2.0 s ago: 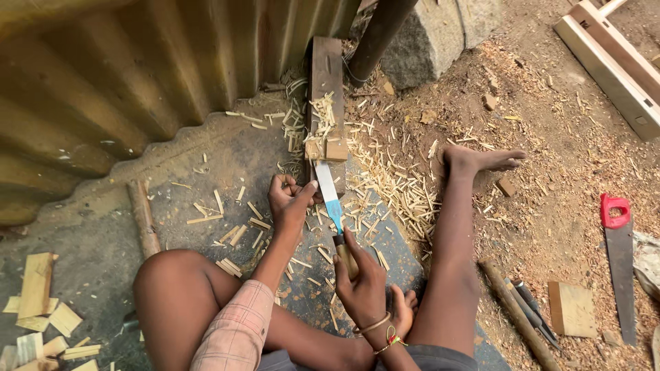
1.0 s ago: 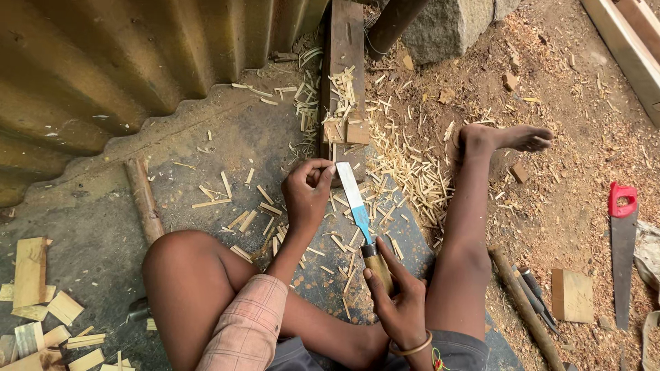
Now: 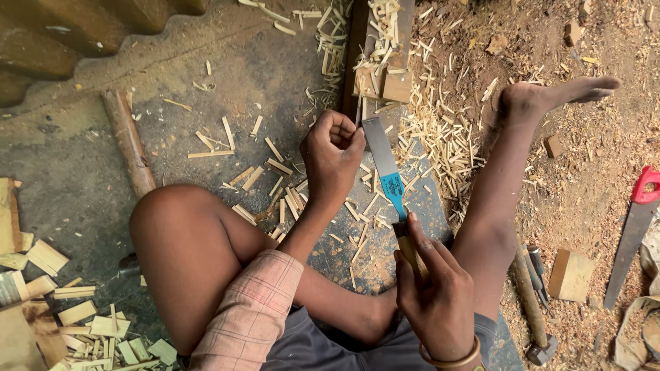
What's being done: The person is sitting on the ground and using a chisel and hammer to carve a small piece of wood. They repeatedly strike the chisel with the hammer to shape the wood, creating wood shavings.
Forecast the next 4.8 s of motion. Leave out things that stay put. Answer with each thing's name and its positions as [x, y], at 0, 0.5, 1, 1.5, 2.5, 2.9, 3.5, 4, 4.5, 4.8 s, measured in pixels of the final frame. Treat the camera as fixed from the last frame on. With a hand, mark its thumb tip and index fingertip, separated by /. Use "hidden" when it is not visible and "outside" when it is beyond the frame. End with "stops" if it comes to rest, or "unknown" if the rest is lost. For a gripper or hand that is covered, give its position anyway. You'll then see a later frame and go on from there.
blue-bladed chisel with wooden handle: [395, 196] [387, 183] [406, 208] [406, 220] [410, 212] [409, 213] [407, 215] [407, 210] [403, 206] [400, 203]
small thin wooden peg: [363, 110] [366, 115] [370, 120] [371, 122] [381, 135] [378, 132] [377, 131] [381, 128] [367, 127] [368, 124]
left hand: [360, 132]/[353, 134] [363, 137]/[356, 125] [362, 140]/[363, 134] [365, 140]/[363, 133] [378, 147]/[378, 117] [371, 147]/[381, 124] [372, 145]/[374, 128] [369, 137]/[366, 124] [363, 141]/[358, 143] [363, 141]/[358, 143]
right hand: [403, 259]/[411, 217] [384, 240]/[404, 202] [404, 269]/[426, 231] [404, 278]/[425, 242] [406, 266]/[425, 230] [409, 268]/[430, 232] [408, 270]/[427, 233] [413, 265]/[428, 229] [407, 264]/[424, 227] [408, 256]/[421, 221]

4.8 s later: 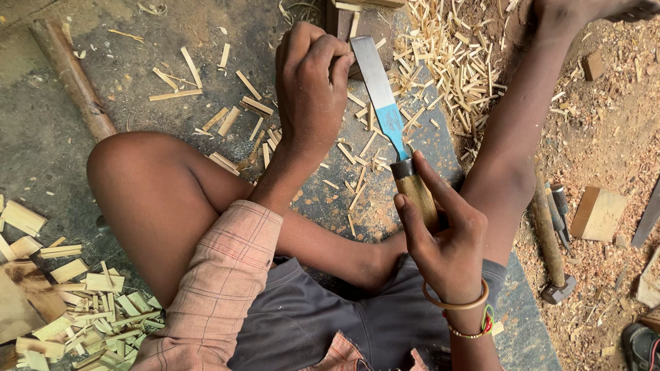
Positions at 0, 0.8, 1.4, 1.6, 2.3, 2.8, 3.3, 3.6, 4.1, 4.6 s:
blue-bladed chisel with wooden handle: [393, 131] [385, 128] [377, 109] [382, 105] [382, 118] [387, 118] [397, 138] [391, 136] [387, 129] [368, 106]
small thin wooden peg: [354, 26] [341, 36] [346, 33] [351, 26] [346, 34] [347, 28] [362, 31] [358, 25] [354, 26] [338, 30]
left hand: [349, 52]/[342, 54] [338, 44]/[327, 49] [345, 47]/[328, 48] [351, 42]/[329, 34] [344, 53]/[325, 41] [353, 57]/[350, 47] [353, 59]/[354, 45] [349, 57]/[347, 54] [345, 43]/[338, 49] [341, 50]/[335, 50]
right hand: [401, 195]/[418, 153] [401, 197]/[413, 151] [379, 180]/[394, 140] [381, 168]/[401, 123] [389, 184]/[400, 146] [388, 182]/[413, 139] [398, 204]/[421, 162] [394, 202]/[416, 161] [392, 194]/[411, 156] [369, 168]/[391, 123]

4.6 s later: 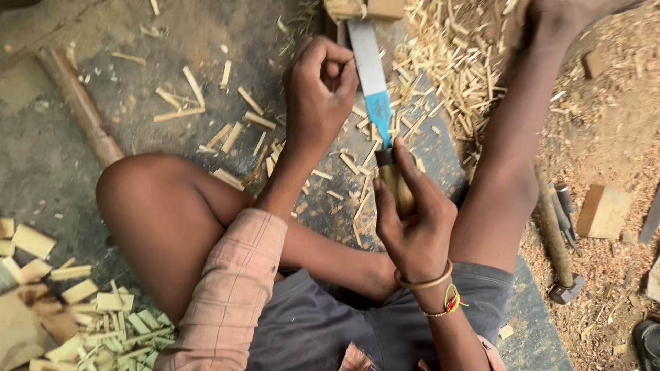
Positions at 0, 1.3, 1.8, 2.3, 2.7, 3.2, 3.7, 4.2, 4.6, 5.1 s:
blue-bladed chisel with wooden handle: [381, 118] [389, 128] [434, 208] [425, 198] [439, 189] [450, 194] [423, 184] [405, 170] [425, 180] [423, 176]
small thin wooden peg: [350, 43] hidden [384, 33] [414, 100] [440, 165] [431, 160] [401, 99] hidden hidden hidden
left hand: [353, 62]/[347, 63] [355, 60]/[345, 63] [376, 63]/[367, 53] [403, 108]/[400, 91] [426, 168]/[431, 152] [417, 175]/[417, 157] [387, 121]/[383, 114] [534, 149]/[521, 148] [255, 127]/[252, 123] [224, 115]/[222, 99]
right hand: [382, 180]/[404, 136] [388, 188]/[414, 146] [429, 264]/[455, 233] [410, 259]/[439, 225] [421, 244]/[445, 206] [433, 245]/[448, 202] [411, 238]/[438, 201] [409, 237]/[426, 203] [419, 233]/[435, 196] [421, 227]/[437, 190]

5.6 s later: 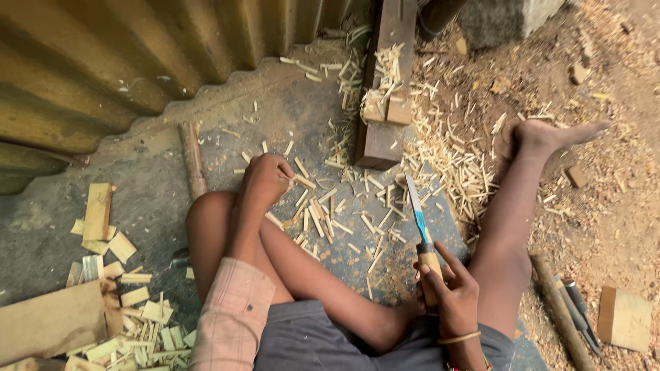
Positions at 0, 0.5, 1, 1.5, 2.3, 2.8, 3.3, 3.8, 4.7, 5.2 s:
blue-bladed chisel with wooden handle: [421, 227] [427, 235] [386, 205] [428, 208] [410, 208] [407, 198] [404, 198] [397, 197] [395, 192] [390, 182]
small thin wooden peg: [292, 178] [331, 161] [337, 159] [379, 143] [382, 139] [381, 134] stops
left hand: [287, 180]/[289, 174] [329, 167]/[331, 151] [330, 163]/[329, 151] [373, 153]/[372, 147] [376, 153]/[374, 149] [373, 147]/[372, 146] [375, 144]/[368, 144] [375, 161]/[371, 156] [380, 165]/[372, 154] [404, 199]/[388, 163]
right hand: [425, 268]/[437, 241] [429, 275]/[441, 243] [391, 250]/[412, 220] [422, 250]/[440, 226] [410, 252]/[426, 220] [408, 241]/[424, 209] [406, 247]/[424, 218] [402, 245]/[415, 215] [402, 236]/[411, 205] [391, 238]/[399, 206]

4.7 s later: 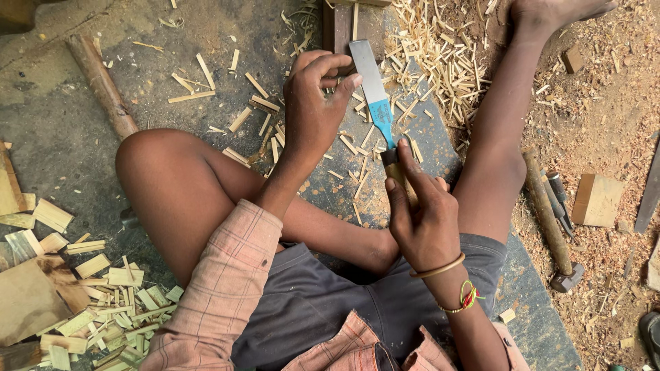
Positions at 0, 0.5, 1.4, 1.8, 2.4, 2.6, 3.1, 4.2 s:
blue-bladed chisel with wooden handle: [383, 123] [375, 107] [399, 102] [410, 120] [386, 127] [383, 125] [380, 113] [438, 104]
left hand: [358, 78]/[346, 60] [395, 134]/[372, 78] [347, 73]/[341, 31] [356, 95]/[357, 50] [379, 142]/[378, 89] [376, 140]/[374, 89] [372, 128]/[373, 77] [354, 89]/[347, 45]
right hand: [392, 181]/[404, 140] [377, 183]/[388, 141] [392, 166]/[418, 130] [418, 187]/[436, 144] [394, 190]/[406, 151] [390, 187]/[401, 149] [381, 174]/[393, 135] [426, 181]/[461, 144]

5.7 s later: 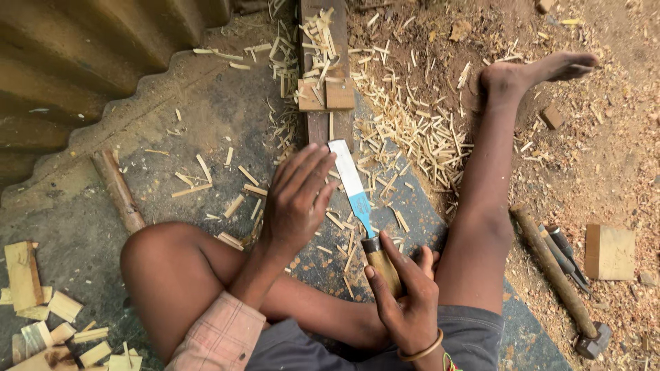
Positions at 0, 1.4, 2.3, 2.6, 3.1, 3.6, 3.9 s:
blue-bladed chisel with wooden handle: [362, 212] [350, 191] [395, 187] [381, 187] [378, 182] [367, 192] [352, 206]
left hand: [332, 187]/[332, 158] [345, 204]/[337, 154] [328, 173]/[319, 142] [337, 167]/[330, 140] [340, 164]/[335, 136] [331, 161]/[324, 127] [325, 183]/[326, 154]
right hand: [370, 271]/[384, 236] [353, 249]/[366, 213] [383, 247]/[409, 209] [375, 243]/[398, 207] [375, 236]/[396, 201] [375, 248]/[397, 210] [361, 262]/[371, 226]

